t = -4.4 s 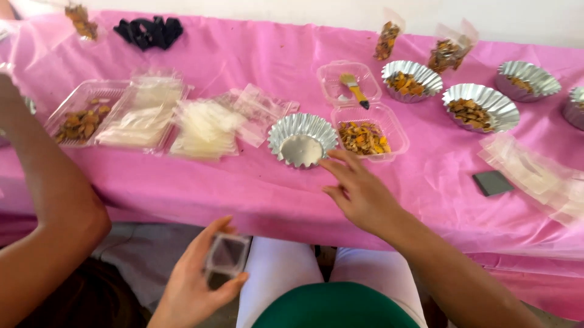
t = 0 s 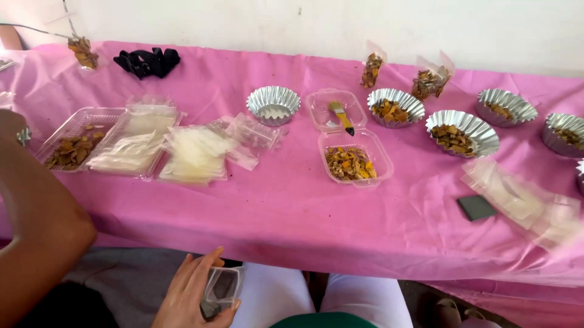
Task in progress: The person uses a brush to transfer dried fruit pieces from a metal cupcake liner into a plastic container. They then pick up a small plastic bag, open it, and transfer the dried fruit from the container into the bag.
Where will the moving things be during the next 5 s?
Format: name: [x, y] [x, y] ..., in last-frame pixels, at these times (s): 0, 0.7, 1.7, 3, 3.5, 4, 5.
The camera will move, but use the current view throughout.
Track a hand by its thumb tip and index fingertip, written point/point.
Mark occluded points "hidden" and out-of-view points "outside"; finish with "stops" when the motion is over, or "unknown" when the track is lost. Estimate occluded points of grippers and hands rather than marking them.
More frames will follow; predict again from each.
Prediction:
clear plastic clamshell container: [347, 137] [351, 154] [349, 162] stops
yellow-handled brush: [341, 118] [341, 118] [360, 138] [369, 137] [374, 145] [369, 149] [402, 140]
small clear plastic bag: [220, 291] [219, 285] [317, 169] [322, 170] [327, 165] [327, 167] [290, 159]
dried fruit pieces: [349, 164] [343, 184] [345, 188] [343, 192] [352, 197] stops
left hand: [234, 304]/[217, 249] [236, 294]/[213, 246] [319, 191]/[310, 145] [332, 189]/[319, 144] [332, 190]/[319, 143] [336, 187]/[323, 139] [310, 182]/[289, 122]
right hand: [448, 210]/[442, 162] [356, 214]/[353, 207] [344, 160]/[340, 151] [350, 196]/[338, 184] [349, 162]/[336, 148] [363, 143]/[357, 136] [406, 160]/[403, 151]

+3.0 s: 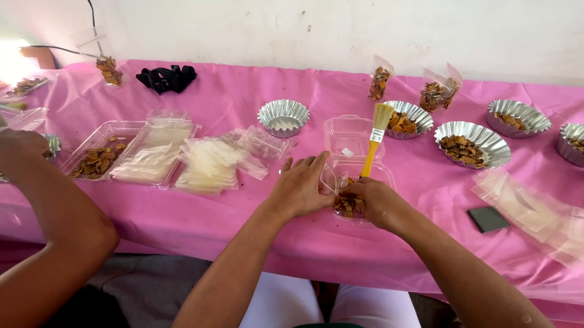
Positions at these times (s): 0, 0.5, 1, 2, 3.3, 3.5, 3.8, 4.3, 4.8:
yellow-handled brush: [372, 149] [375, 156] [370, 160] [407, 151] [418, 194] stops
small clear plastic bag: [329, 179] [334, 175] [334, 177] [297, 169] [342, 166] [340, 165] [334, 168] [342, 159] [345, 165]
left hand: [339, 199]/[326, 154] [339, 199]/[326, 154] [343, 196]/[330, 150] [317, 191]/[297, 134] [352, 192]/[338, 145] [350, 191]/[335, 145] [348, 185]/[333, 140] [331, 177]/[327, 151] [317, 174]/[327, 167]
right hand: [358, 206]/[346, 193] [355, 172]/[343, 159] [368, 154]/[363, 147] [414, 170]/[411, 161] [352, 157]/[353, 148] [358, 159]/[352, 153] [340, 171]/[344, 169] [354, 148]/[353, 146] [350, 160]/[352, 164]

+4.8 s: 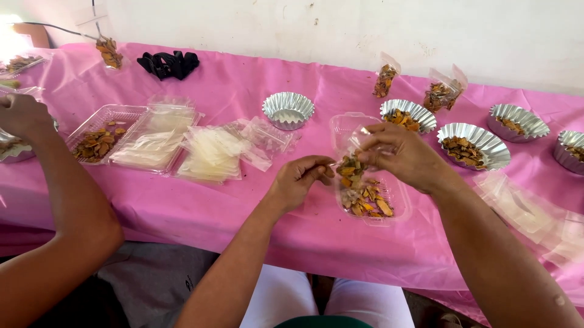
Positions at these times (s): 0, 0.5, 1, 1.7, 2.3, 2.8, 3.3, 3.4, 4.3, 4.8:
small clear plastic bag: [352, 162] [350, 181] [348, 169] [339, 168] [333, 173] [315, 170] [314, 167] [319, 167] [338, 170] [343, 172]
left hand: [322, 170]/[332, 163] [325, 171]/[338, 163] [356, 202]/[337, 131] [356, 197]/[344, 141] [353, 208]/[344, 155] [327, 191]/[315, 147] [318, 185]/[315, 144] [322, 186]/[318, 143] [344, 194]/[335, 150] [352, 200]/[340, 154]
right hand: [358, 157]/[359, 161] [353, 179]/[352, 179] [334, 195]/[348, 188] [355, 169]/[334, 170] [338, 185]/[329, 176] [333, 222]/[322, 195] [349, 203]/[339, 191] [354, 188]/[345, 173] [355, 173]/[353, 161] [366, 157]/[366, 152]

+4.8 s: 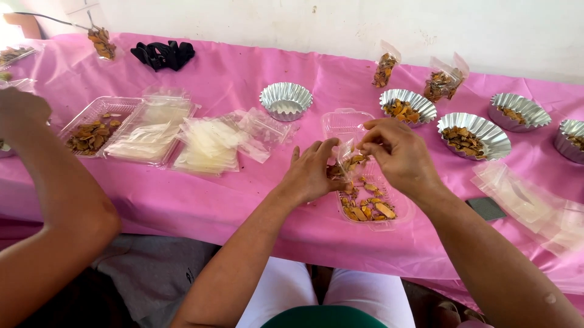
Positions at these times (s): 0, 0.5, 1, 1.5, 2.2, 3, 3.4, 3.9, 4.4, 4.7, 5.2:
small clear plastic bag: [341, 161] [345, 161] [341, 159] [342, 162] [346, 162] [326, 153] [322, 155] [326, 155] [345, 153] [344, 154] [348, 158]
dried fruit pieces: [367, 205] [367, 205] [367, 205] [367, 205] [367, 205] [367, 205] [361, 196] [360, 185] [375, 138] [372, 149] [374, 150]
left hand: [350, 189]/[338, 143] [360, 188]/[346, 138] [359, 181]/[341, 136] [361, 181]/[345, 136] [362, 176]/[350, 131] [343, 168]/[315, 120] [340, 170]/[315, 120] [342, 174]/[319, 122] [356, 180]/[337, 125] [356, 183]/[340, 127] [359, 185]/[347, 130]
right hand: [364, 145]/[364, 141] [358, 155]/[357, 149] [358, 144]/[345, 151] [339, 166]/[340, 163] [347, 172]/[345, 172] [360, 207]/[348, 185] [358, 209]/[349, 195] [353, 195]/[345, 183] [369, 148]/[358, 134] [371, 155]/[358, 142] [372, 153]/[363, 136]

